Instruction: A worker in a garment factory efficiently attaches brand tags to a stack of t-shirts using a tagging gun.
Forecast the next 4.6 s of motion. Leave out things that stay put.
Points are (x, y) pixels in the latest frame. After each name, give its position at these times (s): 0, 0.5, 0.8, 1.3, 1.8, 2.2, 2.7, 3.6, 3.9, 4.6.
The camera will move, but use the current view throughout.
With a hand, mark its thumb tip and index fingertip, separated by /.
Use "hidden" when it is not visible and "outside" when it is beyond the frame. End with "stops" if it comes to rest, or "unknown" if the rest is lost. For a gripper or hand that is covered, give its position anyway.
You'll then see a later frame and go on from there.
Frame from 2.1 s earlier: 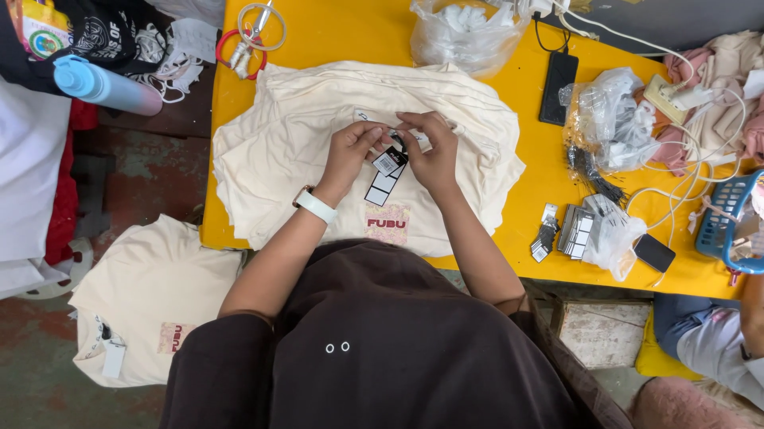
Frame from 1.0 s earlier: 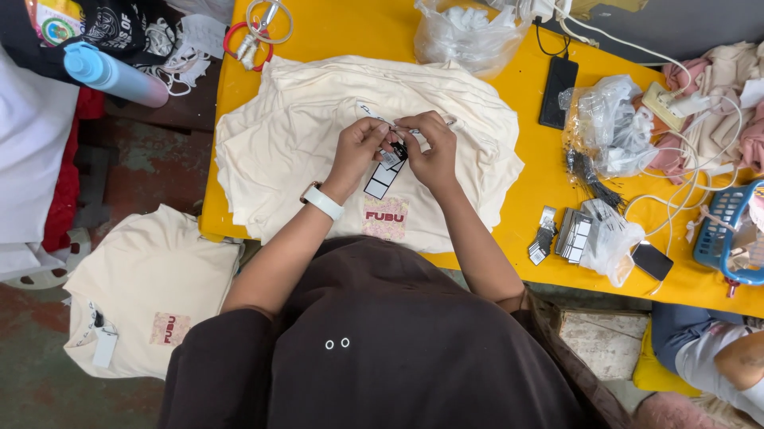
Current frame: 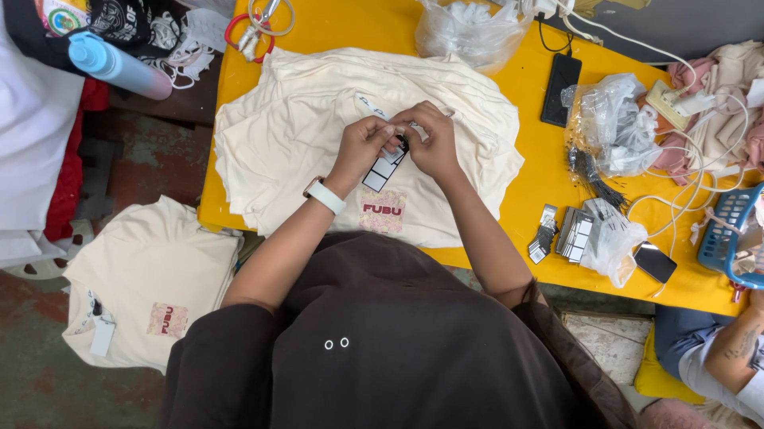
cream FUBU t-shirt: (364, 162) (364, 162) (381, 168) (454, 147) (155, 290) outside (86, 393) (301, 286) stops
cream FUBU t-shirt: hidden hidden hidden (376, 197) (376, 197) (376, 197) (376, 197) (377, 168) (370, 162) (358, 162)
left hand: (392, 129)/(397, 132) (241, 193)/(233, 204) (277, 219)/(267, 217) (178, 185)/(146, 189) unknown
right hand: (396, 121)/(392, 120) (538, 202)/(535, 212) (483, 236)/(488, 237) (712, 118)/(746, 88) (269, 151)/(234, 73) (54, 195)/outside (235, 252)/(218, 244) (491, 220)/(492, 221) (512, 241)/(514, 241) (536, 257)/(543, 267)

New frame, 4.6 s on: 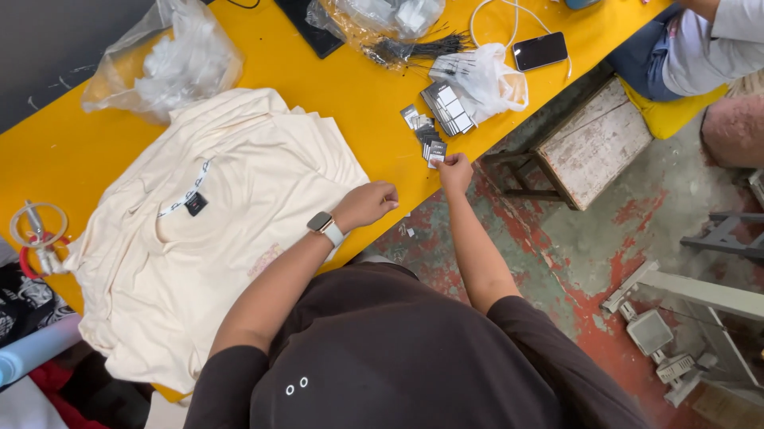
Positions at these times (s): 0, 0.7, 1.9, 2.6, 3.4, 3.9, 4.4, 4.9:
black and white hang tag set: (437, 155) (401, 151) (350, 159) (317, 176) (235, 246) (214, 252) (212, 277) (225, 260)
left hand: (396, 203)/(394, 202) (406, 151)/(398, 152) (343, 146)/(337, 137) (316, 160)/(301, 139) (239, 233)/(223, 232) (226, 245)/(214, 245) (237, 268)/(238, 270) (213, 243)/(197, 236)
right hand: (432, 161)/(446, 162) (455, 108)/(466, 101) (441, 32)/(450, 25) (379, 75)/(374, 87) (245, 232)/(238, 236) (224, 239)/(223, 239) (247, 252)/(243, 246) (207, 192)/(196, 192)

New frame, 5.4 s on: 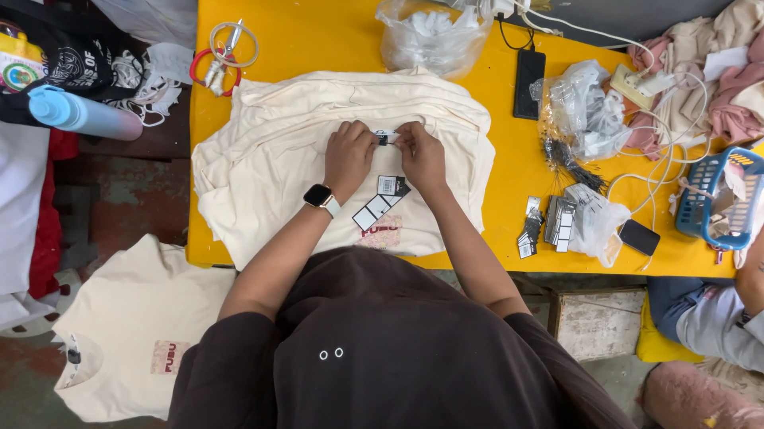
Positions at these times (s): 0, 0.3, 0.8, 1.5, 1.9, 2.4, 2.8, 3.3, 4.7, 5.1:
cream FUBU t-shirt: (356, 181) (356, 181) (356, 181) (356, 181) (356, 181) (356, 181) (356, 181) (356, 181) (236, 211) (115, 420)
black and white hang tag set: (381, 203) (381, 203) (381, 203) (382, 173) (371, 186) (371, 182) (368, 186) (372, 196) hidden hidden
left hand: (373, 144)/(375, 145) (374, 146)/(376, 146) (382, 172)/(386, 174) (401, 197)/(398, 201) (368, 146)/(367, 142) (368, 147)/(365, 143) (369, 155)/(367, 154) (350, 175)/(350, 172) outside outside
right hand: (399, 143)/(399, 132) (392, 147)/(384, 124) (392, 153)/(392, 135) (352, 126)/(352, 117) (377, 139)/(370, 134) (379, 142)/(380, 142) (378, 146)/(378, 157) (390, 166)/(389, 151) (531, 103)/(492, 71) (150, 274)/(135, 252)

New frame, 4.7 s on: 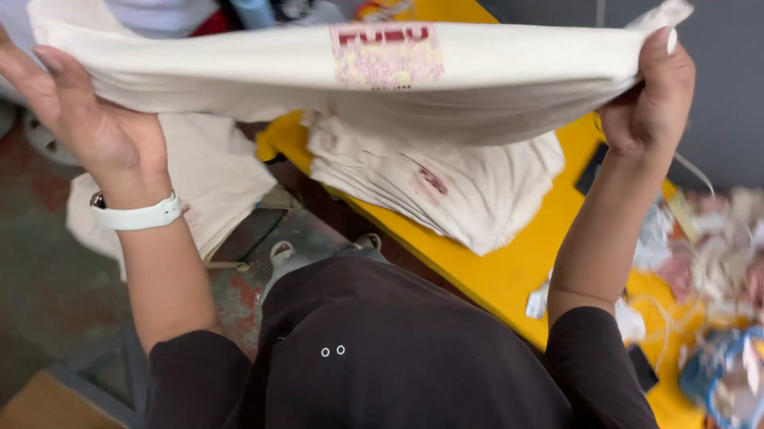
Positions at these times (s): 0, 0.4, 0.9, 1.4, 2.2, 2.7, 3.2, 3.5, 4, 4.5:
cream FUBU t-shirt: (370, 72) (129, 194) (77, 151) (183, 171) stops
cream FUBU t-shirt: (460, 179) (460, 179) (460, 179) (460, 179) (442, 152) (427, 151) stops
black and white hang tag set: hidden hidden hidden hidden hidden (531, 305) (508, 258) (518, 268) (528, 239) (530, 225)
left hand: (40, 58)/outside outside outside (139, 311)/(130, 308) (377, 177)/(379, 165) (505, 261)/(507, 255) (520, 260)/(519, 256) (532, 267)/(528, 262) (549, 233)/(558, 211) (548, 220)/(559, 203)
right hand: (671, 37)/(640, 27) (333, 24)/(329, 10) (155, 2)/outside (287, 202)/(285, 181) (513, 287)/(519, 291) (541, 311)/(548, 313) (563, 328)/(569, 339) (570, 329)/(571, 331) (573, 274)/(573, 265) (655, 256)/(657, 253)

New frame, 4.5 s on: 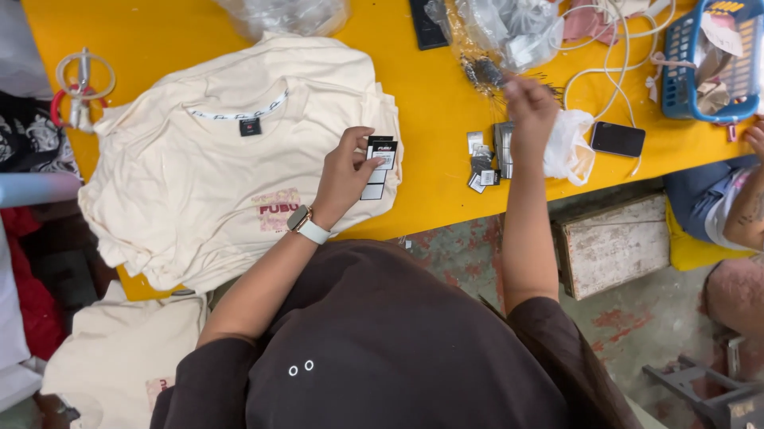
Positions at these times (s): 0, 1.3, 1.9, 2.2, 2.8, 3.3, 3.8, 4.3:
black and white hang tag set: (378, 166) (368, 171) (354, 186) (348, 164) (301, 181) (268, 193) stops
left hand: (379, 158)/(372, 133) (364, 179)/(363, 163) (352, 177)/(342, 159) (346, 172)/(339, 161) (277, 186)/(277, 180) (244, 141)/(249, 132) (248, 128)/(252, 132) (253, 129)/(250, 132)
right hand: (507, 87)/(507, 81) (376, 170)/(372, 171) (359, 165)/(352, 164) (354, 158)/(349, 147) (291, 141)/(287, 136) (277, 125)/(266, 113) (263, 127)/(250, 103) (264, 129)/(242, 108)

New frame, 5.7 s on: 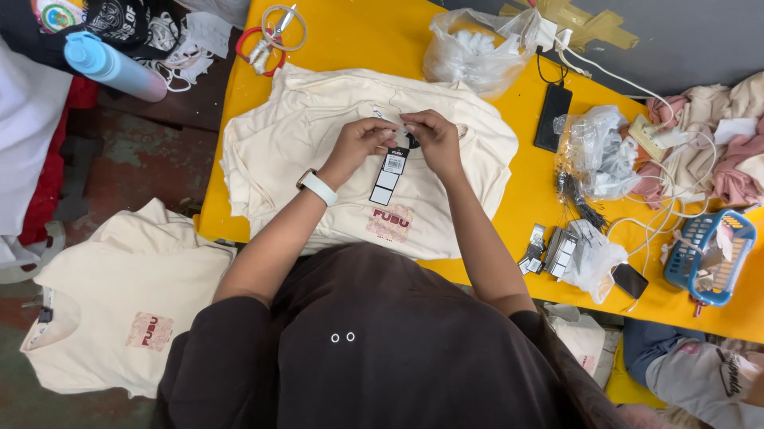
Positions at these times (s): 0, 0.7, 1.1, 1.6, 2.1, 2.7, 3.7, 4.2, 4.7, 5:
cream FUBU t-shirt: (370, 173) (370, 173) (370, 173) (370, 173) (379, 171) (440, 137) outside outside (119, 332) (102, 340)
left hand: (390, 133)/(396, 125) (393, 133)/(400, 134) (396, 136)/(402, 137) (391, 143)/(395, 145) (321, 130)/(317, 116) (292, 116)/(325, 120) outside outside (175, 383)/(173, 382) (224, 265)/(228, 258)
right hand: (407, 125)/(403, 116) (404, 130)/(412, 124) (407, 132)/(409, 125) (397, 137)/(398, 139) (494, 179)/(505, 171) (542, 223)/(514, 191) (255, 282)/(237, 264) (26, 261)/(35, 248) (293, 293)/(296, 276) (368, 287)/(368, 279)

